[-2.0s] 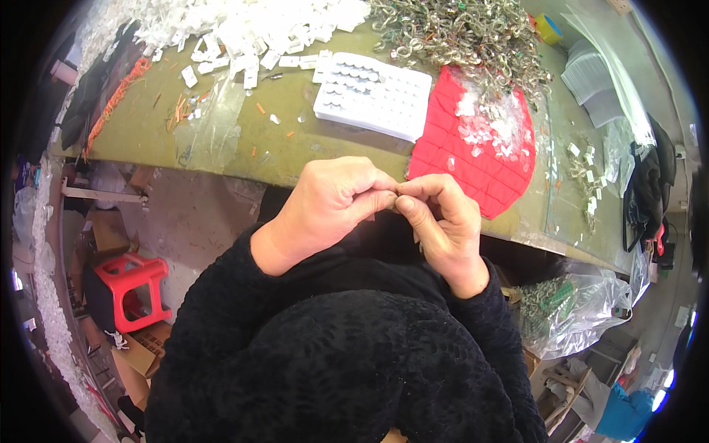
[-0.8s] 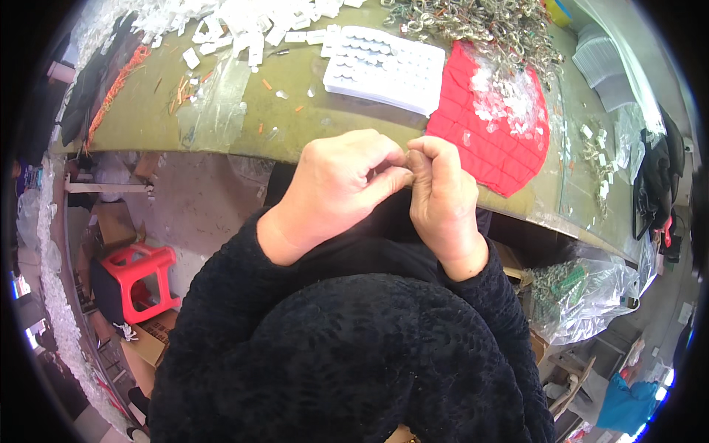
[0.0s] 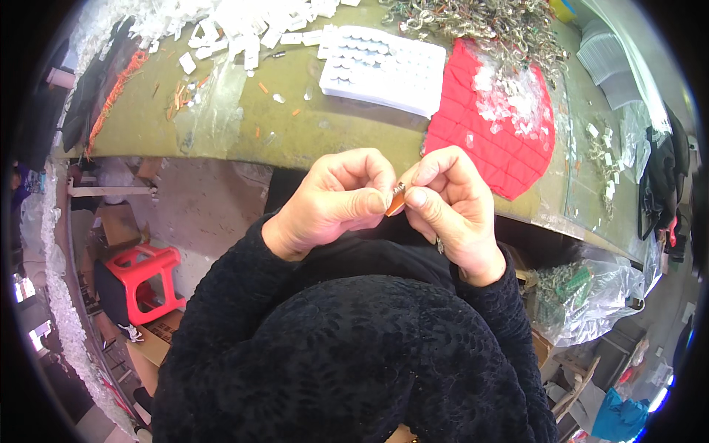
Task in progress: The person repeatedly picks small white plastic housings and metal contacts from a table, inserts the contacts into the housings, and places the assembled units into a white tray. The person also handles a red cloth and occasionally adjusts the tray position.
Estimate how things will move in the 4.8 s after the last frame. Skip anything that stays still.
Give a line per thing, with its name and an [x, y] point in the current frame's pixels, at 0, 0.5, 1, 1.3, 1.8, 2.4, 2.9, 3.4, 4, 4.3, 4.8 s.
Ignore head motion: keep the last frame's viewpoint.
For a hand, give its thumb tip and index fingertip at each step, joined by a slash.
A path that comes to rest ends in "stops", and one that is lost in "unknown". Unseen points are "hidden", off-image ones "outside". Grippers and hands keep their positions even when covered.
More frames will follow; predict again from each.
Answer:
coiled wire light with metal contacts: [399, 195] [408, 184] [392, 206] [397, 200] [389, 150] [408, 164] [394, 166] [406, 162] [390, 182] [380, 193] [366, 159]
white hinged plastic housing: hidden hidden hidden hidden [351, 143] [387, 144] [377, 137] [376, 147] [376, 147] [348, 143] [337, 117]
left hand: [379, 198]/[377, 192] [392, 200]/[391, 189] [321, 73]/[328, 65] [298, 43]/[302, 31] [362, 165]/[374, 132] [399, 170]/[399, 148] [391, 165]/[388, 136] [389, 159]/[388, 136] [375, 148]/[394, 154] [342, 147]/[365, 134] [327, 123]/[357, 106]
right hand: [414, 193]/[419, 178] [414, 190]/[421, 178] [398, 215]/[399, 203] [408, 206]/[406, 197] [407, 140]/[398, 143] [429, 159]/[414, 161] [399, 178]/[396, 155] [411, 169]/[420, 167] [402, 182]/[404, 181] [469, 129]/[470, 118] [389, 69]/[393, 63]

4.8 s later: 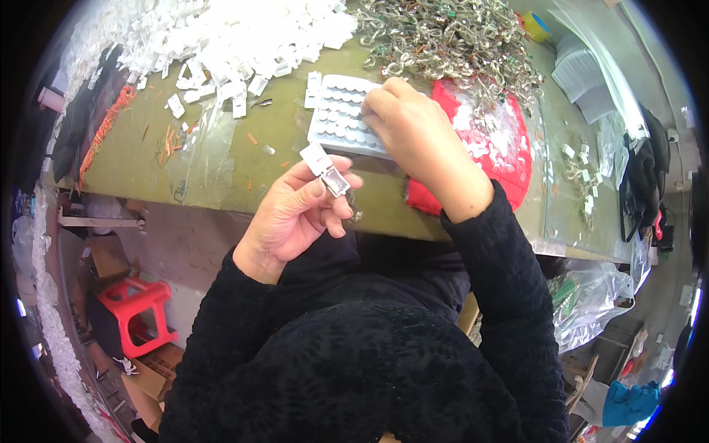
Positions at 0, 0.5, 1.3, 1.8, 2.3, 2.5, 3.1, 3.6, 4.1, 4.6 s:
coiled wire light with metal contacts: [354, 210] [354, 216] hidden hidden [340, 234] [346, 217] hidden hidden hidden hidden
white hinged plastic housing: [326, 171] [338, 170] [341, 170] [346, 172] [333, 176] [331, 167] [337, 172] [344, 187] [368, 205] [377, 262]
silver button battery: hidden [383, 105] [341, 173] [345, 182] [334, 189] [335, 181] hidden hidden hidden hidden
silver button battery: hidden hidden hidden hidden hidden [336, 123] [332, 173] [340, 199] [367, 217] hidden
left hand: [317, 179]/[343, 159] [325, 178]/[352, 164] [329, 172]/[345, 165] [333, 175]/[347, 175] [317, 186]/[338, 181] [315, 172]/[338, 168] [322, 174]/[343, 168] [332, 200]/[350, 189] [359, 219]/[376, 197] [372, 272]/[380, 259]
right hand: [373, 118]/[376, 111] [391, 107]/[390, 98] [361, 179]/[352, 162] [357, 185]/[359, 174] [342, 166]/[356, 161] [353, 131]/[349, 120] [349, 175]/[347, 166] [347, 205]/[361, 189] [371, 218]/[376, 201] [391, 265]/[391, 258]

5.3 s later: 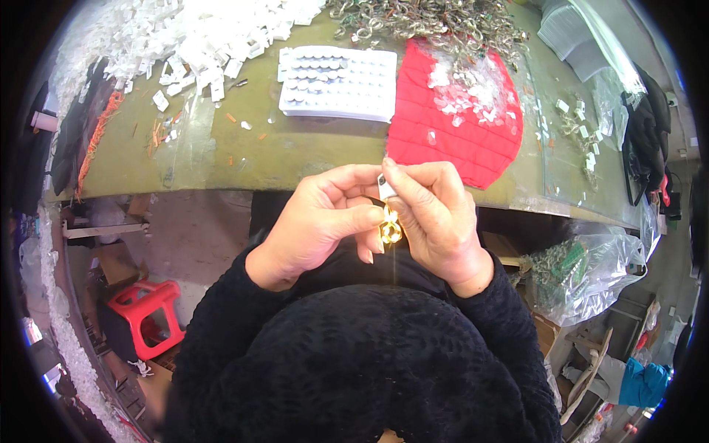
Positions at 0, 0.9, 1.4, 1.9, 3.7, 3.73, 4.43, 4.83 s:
white hinged plastic housing: [387, 188] [363, 185] [370, 190] [381, 191] [508, 149] [532, 138] [571, 140] [571, 140]
white hinged plastic housing: hidden hidden hidden hidden hidden hidden [227, 115] [350, 136]
left hand: [380, 195]/[392, 176] [352, 179]/[373, 173] [361, 179]/[381, 177] [366, 178]/[385, 182] [324, 147]/[325, 136] [284, 117]/[280, 110] [230, 109]/[230, 125] [319, 148]/[339, 129]
right hand: [393, 199]/[386, 164] [421, 170]/[427, 154] [461, 150]/[460, 148] [408, 196]/[411, 192] [482, 161]/[485, 130] [516, 147]/[522, 117] [398, 152]/[390, 112] [366, 163]/[363, 130]

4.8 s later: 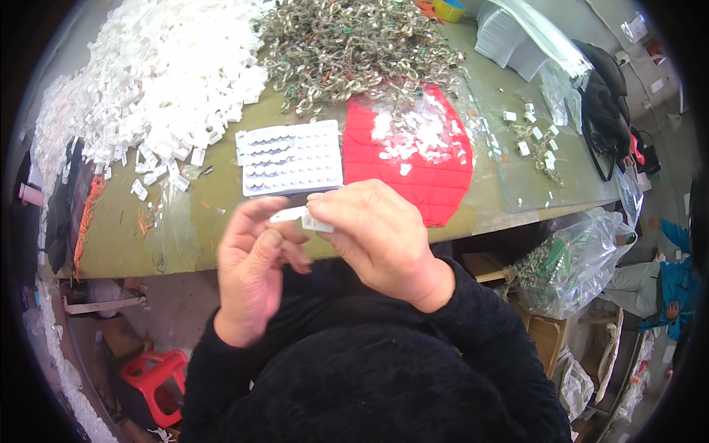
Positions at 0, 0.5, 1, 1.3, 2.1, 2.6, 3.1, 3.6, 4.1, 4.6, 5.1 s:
white hinged plastic housing: [304, 218] [291, 244] [310, 218] [307, 212] [308, 241] [296, 234] [308, 241] [297, 238] [300, 237] [298, 232] [290, 235]
coiled wire light with metal contacts: hidden hidden [419, 146] [368, 220] [341, 255] [332, 240] [328, 247] [320, 251] [344, 255] [327, 244] [316, 250]
left hand: [279, 234]/[295, 210] [272, 235]/[302, 238] [328, 217]/[342, 213] [333, 213]/[348, 212] [334, 246]/[336, 248] [302, 229]/[321, 218] [327, 258]/[327, 228] [316, 253]/[316, 225] [314, 246]/[317, 226] [306, 241]/[320, 227] [290, 241]/[313, 228]
right hand: [321, 238]/[310, 215] [409, 111]/[416, 100] [428, 150]/[412, 136] [381, 224]/[367, 214] [366, 266]/[352, 259] [348, 234]/[339, 235] [340, 236]/[339, 243] [328, 264]/[321, 244] [336, 247]/[341, 245] [329, 249]/[337, 241] [320, 251]/[323, 250]

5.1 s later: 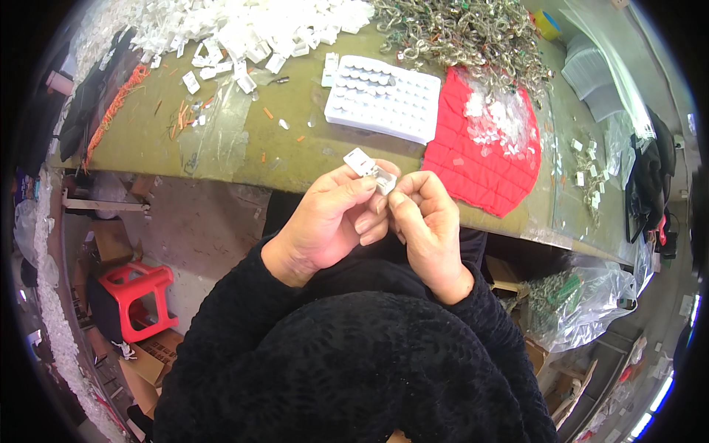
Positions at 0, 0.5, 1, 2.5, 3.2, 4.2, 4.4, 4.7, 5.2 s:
white hinged plastic housing: [370, 171] [308, 149] [316, 131] [329, 150] [322, 145] [363, 175] [371, 185] [380, 190] [384, 201]
coiled wire light with metal contacts: [391, 196] [346, 193] [356, 162] hidden [342, 179] hidden hidden hidden hidden
silver button battery: hidden hidden [350, 90] [328, 163] [328, 158] [359, 191] [366, 198] [376, 209] hidden
silver button battery: hidden hidden hidden hidden hidden [361, 186] [367, 197] [378, 197] hidden
left hand: [370, 177]/[395, 172] [303, 157]/[332, 141] [313, 137]/[339, 121] [323, 166]/[335, 162] [314, 152]/[333, 142] [354, 189]/[371, 181] [361, 209]/[378, 195] [367, 198]/[385, 194] [377, 196]/[385, 193]
right hand: [393, 199]/[395, 199] [380, 102]/[375, 91] [363, 97]/[358, 85] [337, 170]/[354, 157] [353, 117]/[357, 109] [370, 196]/[381, 178] [368, 200]/[371, 164] [385, 196]/[377, 174] [398, 234]/[396, 203]

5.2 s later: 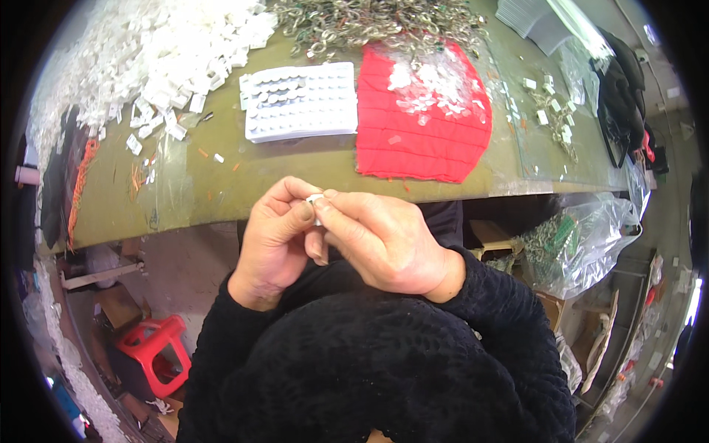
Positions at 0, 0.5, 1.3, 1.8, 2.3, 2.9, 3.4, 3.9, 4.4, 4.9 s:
white hinged plastic housing: [316, 206] [337, 196] [345, 191] [348, 208] [351, 215] [342, 203] hidden hidden hidden hidden
coiled wire light with metal contacts: hidden [353, 228] [353, 220] [352, 231] [351, 242] hidden hidden hidden hidden hidden
coiled wire light with metal contacts: hidden hidden hidden hidden hidden hidden hidden hidden [477, 41] [404, 172]
left hand: [309, 203]/[320, 197] [343, 207]/[341, 190] [329, 188]/[350, 180] [342, 205]/[357, 202] [343, 205]/[357, 204] [343, 202]/[351, 200] [393, 167]/[393, 166] [376, 182]/[374, 177] [372, 182]/[372, 176] [352, 158]/[358, 152]
right hand: [339, 234]/[323, 206] [358, 222]/[345, 189] [385, 174]/[370, 157] [368, 220]/[330, 189] [365, 217]/[341, 194] [364, 216]/[362, 210] [406, 199]/[396, 159] [433, 61]/[447, 62] [484, 32]/[481, 36] [412, 189]/[404, 170]

